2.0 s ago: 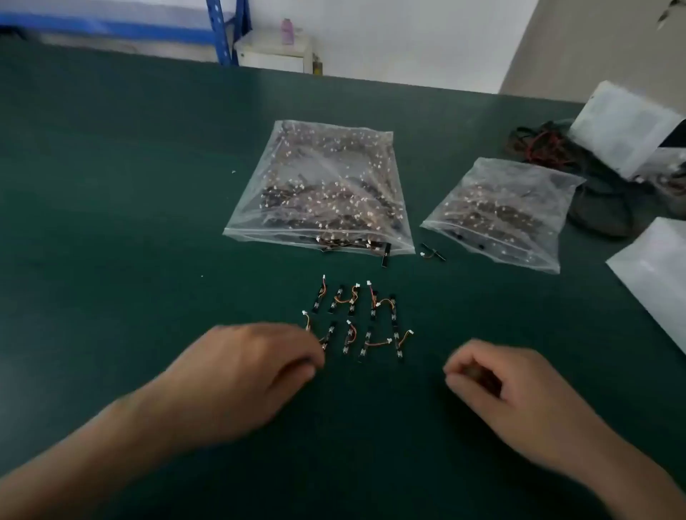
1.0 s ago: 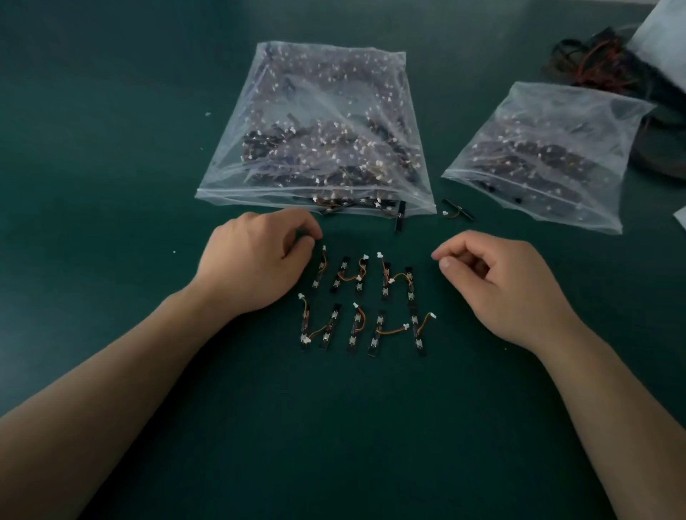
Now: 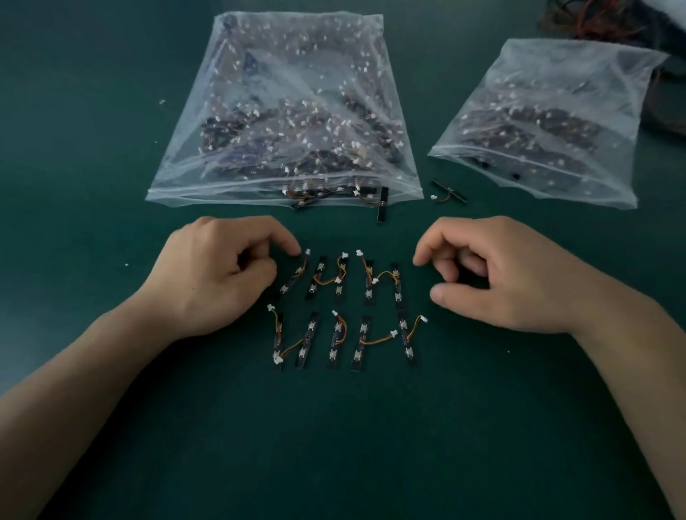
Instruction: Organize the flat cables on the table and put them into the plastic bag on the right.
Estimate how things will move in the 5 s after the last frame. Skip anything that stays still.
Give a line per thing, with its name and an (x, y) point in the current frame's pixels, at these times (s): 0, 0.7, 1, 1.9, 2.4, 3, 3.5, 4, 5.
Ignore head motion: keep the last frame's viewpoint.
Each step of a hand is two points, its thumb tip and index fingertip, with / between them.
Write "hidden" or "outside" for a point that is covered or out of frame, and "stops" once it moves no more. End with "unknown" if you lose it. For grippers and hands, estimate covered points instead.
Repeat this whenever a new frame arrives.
bunch of black flat cables with orange wires: (345, 309) (343, 312) (340, 311) (341, 299) (353, 294) (364, 287) (349, 278) (354, 271) (351, 267)
left hand: (263, 265)/(292, 255) (279, 348)/(308, 248) (264, 325)/(296, 265) (329, 269)/(337, 264) (324, 322)/(344, 276) (324, 278)/(340, 269) (304, 254)/(314, 248) (346, 270)/(351, 256) (340, 281)/(341, 253)
right hand: (434, 296)/(420, 274) (426, 329)/(418, 286) (418, 358)/(411, 286) (364, 274)/(365, 264) (318, 347)/(360, 240) (329, 332)/(348, 259) (342, 286)/(351, 266) (359, 265)/(365, 233) (371, 298)/(365, 224)

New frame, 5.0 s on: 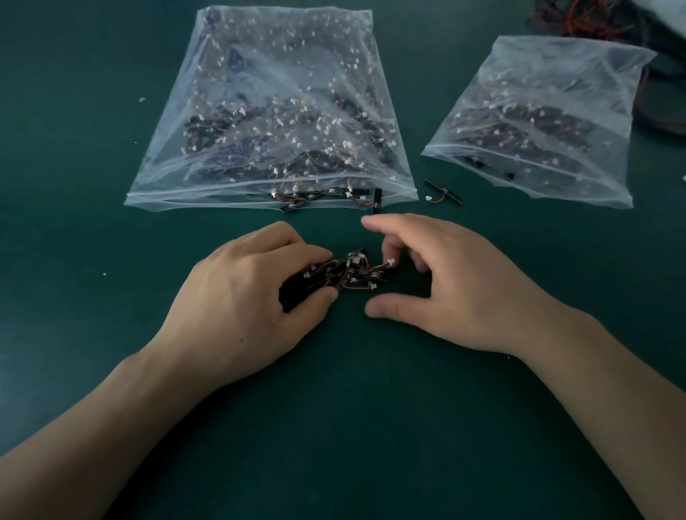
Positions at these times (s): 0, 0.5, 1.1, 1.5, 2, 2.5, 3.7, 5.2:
bunch of black flat cables with orange wires: (345, 273) (363, 284) (358, 274) (473, 173) (482, 165) (496, 147) (490, 164) (502, 135)
small clear zip bag: (544, 118) (544, 118) (544, 118) (544, 118) (552, 111) (559, 106) (549, 108) (558, 101)
left hand: (333, 289)/(334, 258) (336, 287)/(350, 273) (345, 280)/(344, 235) (335, 275)/(341, 274) (336, 276)/(342, 279) (337, 279)/(342, 279) (334, 284)/(341, 287) (333, 286)/(340, 288)
right hand: (367, 305)/(359, 228) (348, 316)/(350, 248) (376, 272)/(379, 270) (479, 183)/(481, 196) (489, 175)/(496, 186) (510, 149)/(512, 132) (524, 154)/(509, 152) (510, 154)/(503, 147)

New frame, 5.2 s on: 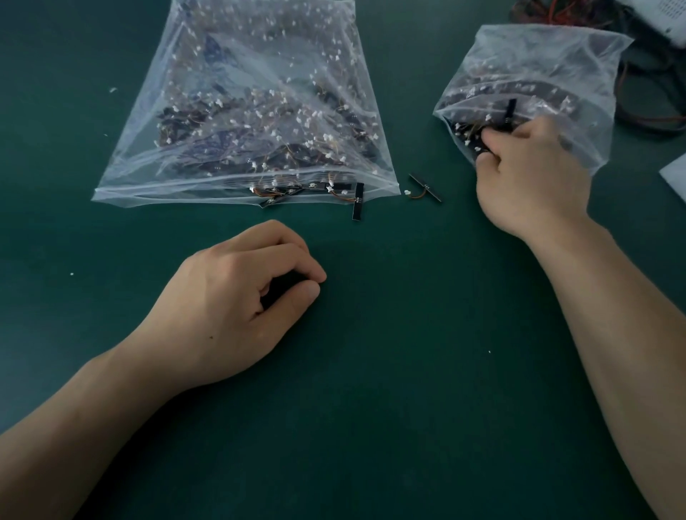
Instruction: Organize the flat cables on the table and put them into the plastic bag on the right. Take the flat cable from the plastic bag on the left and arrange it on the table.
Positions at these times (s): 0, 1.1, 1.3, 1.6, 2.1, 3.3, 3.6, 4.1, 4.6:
bunch of black flat cables with orange wires: (485, 129) (465, 134) (468, 138) (482, 117) (489, 106) hidden hidden hidden hidden
black flat cable with orange wire: (426, 189) (426, 189) (426, 189) (426, 189) (426, 189) (426, 202) (400, 238) (383, 274) (388, 270)
black flat cable with orange wire: (357, 202) (357, 202) (357, 202) (357, 202) (357, 202) (355, 200) (349, 214) (348, 232) (340, 261)
left hand: (312, 284)/(320, 285) (314, 283)/(321, 284) (318, 273)/(325, 277) (349, 234)/(345, 242) (346, 239)/(348, 245) (334, 225)/(341, 188) (353, 252)/(356, 249) (350, 231)/(343, 223) (330, 251)/(349, 239)
right hand: (492, 148)/(485, 141) (479, 152)/(476, 117) (480, 157)/(481, 129) (477, 161)/(499, 87) (482, 153)/(508, 75) (424, 211)/(413, 184) (382, 243)/(388, 244) (384, 262)/(391, 271) (403, 255)/(408, 262)

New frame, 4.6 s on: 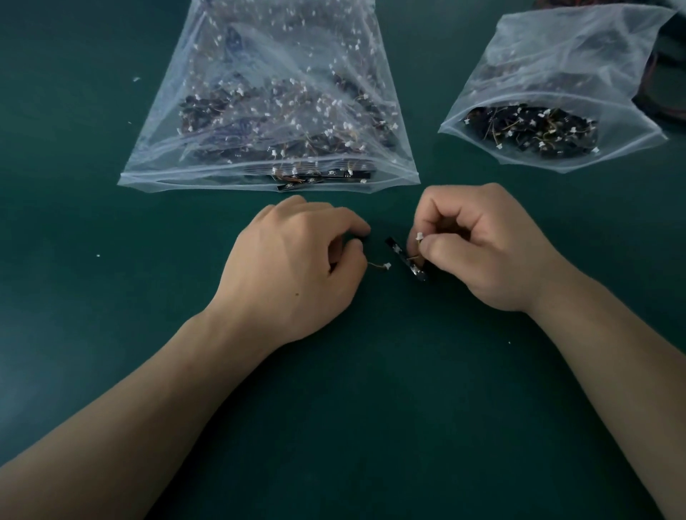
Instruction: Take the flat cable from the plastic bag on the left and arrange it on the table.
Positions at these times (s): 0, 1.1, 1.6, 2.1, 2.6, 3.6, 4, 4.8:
black flat cable with orange wire: (406, 259) (413, 265) (416, 267) (416, 279) (425, 310) (436, 334) stops
black flat cable with orange wire: (358, 249) (367, 289) (385, 295) (369, 296) (395, 308) (405, 338) stops
left hand: (349, 238)/(367, 228) (367, 288)/(374, 283) (366, 295)/(388, 259) (357, 302)/(379, 296) (392, 302)/(400, 306) (419, 327)/(407, 328) (424, 326)/(413, 329) (394, 264)/(394, 273)
right hand: (423, 243)/(428, 251) (432, 250)/(413, 237) (423, 261)/(418, 255) (419, 284)/(416, 277) (421, 300)/(428, 284) (425, 335)/(426, 308) (428, 334)/(426, 311) (402, 249)/(413, 252)

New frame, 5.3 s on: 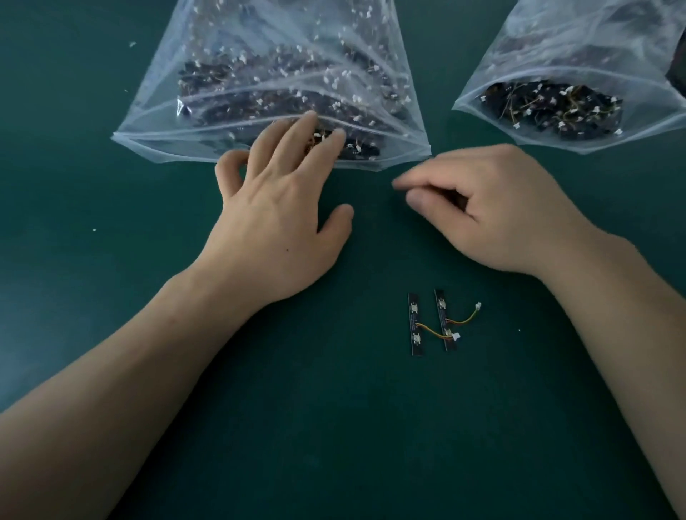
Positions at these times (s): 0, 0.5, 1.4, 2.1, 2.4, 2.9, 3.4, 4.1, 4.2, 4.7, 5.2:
black flat cable with orange wire: hidden hidden (361, 209) (362, 206) (362, 206) (359, 206) (358, 206) (370, 222) (371, 224) (375, 300) (384, 322)
black flat cable with orange wire: hidden (335, 187) (342, 214) (343, 221) (338, 231) (347, 236) (345, 247) (342, 270) (342, 270) (349, 304) (351, 324)
black flat cable with orange wire: hidden hidden hidden (312, 211) (304, 222) hidden hidden hidden hidden (320, 262) (322, 273)
black flat cable with orange wire: hidden (362, 160) (387, 191) (405, 224) (402, 217) stops
left hand: (345, 203)/(336, 136) (332, 194)/(348, 172) (327, 197)/(339, 190) (331, 207)/(344, 193) (329, 219)/(337, 204) (314, 210)/(336, 209) (346, 230)/(350, 229) (377, 199)/(354, 188) (373, 206)/(355, 196) (377, 275)/(381, 274) (383, 298)/(382, 297)
right hand: (414, 186)/(393, 183) (393, 173)/(372, 148) (399, 194)/(404, 196) (401, 236)/(391, 243) (425, 196)/(404, 212) (380, 211)/(362, 213) (381, 216)/(359, 214) (396, 177)/(375, 183) stops

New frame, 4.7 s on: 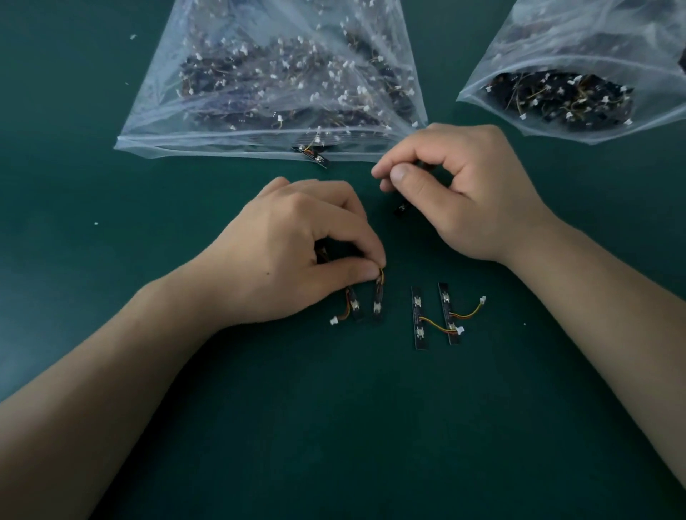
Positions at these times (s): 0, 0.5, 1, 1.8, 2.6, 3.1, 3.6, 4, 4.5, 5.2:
black flat cable with orange wire: (378, 293) (387, 315) stops
black flat cable with orange wire: (352, 297) (354, 317) (352, 316) stops
black flat cable with orange wire: (323, 255) (324, 265) (326, 266) (326, 266) (305, 300) (303, 309) (303, 317) (300, 324) (302, 316) (302, 316)
left hand: (380, 268)/(384, 267) (386, 291)/(385, 290) (385, 293)/(386, 286) (363, 249)/(374, 238) (345, 288)/(340, 286) (325, 274)/(348, 280) (325, 274)/(351, 282) (316, 269)/(341, 278) (317, 200)/(328, 149) (320, 203)/(301, 131)
right hand: (398, 166)/(377, 173) (396, 167)/(375, 174) (394, 168)/(376, 175) (396, 170)/(377, 177) (394, 171)/(374, 178) (400, 165)/(382, 175) (394, 165)/(378, 176) (395, 164)/(379, 175) (410, 212)/(380, 191) (387, 192)/(371, 169)

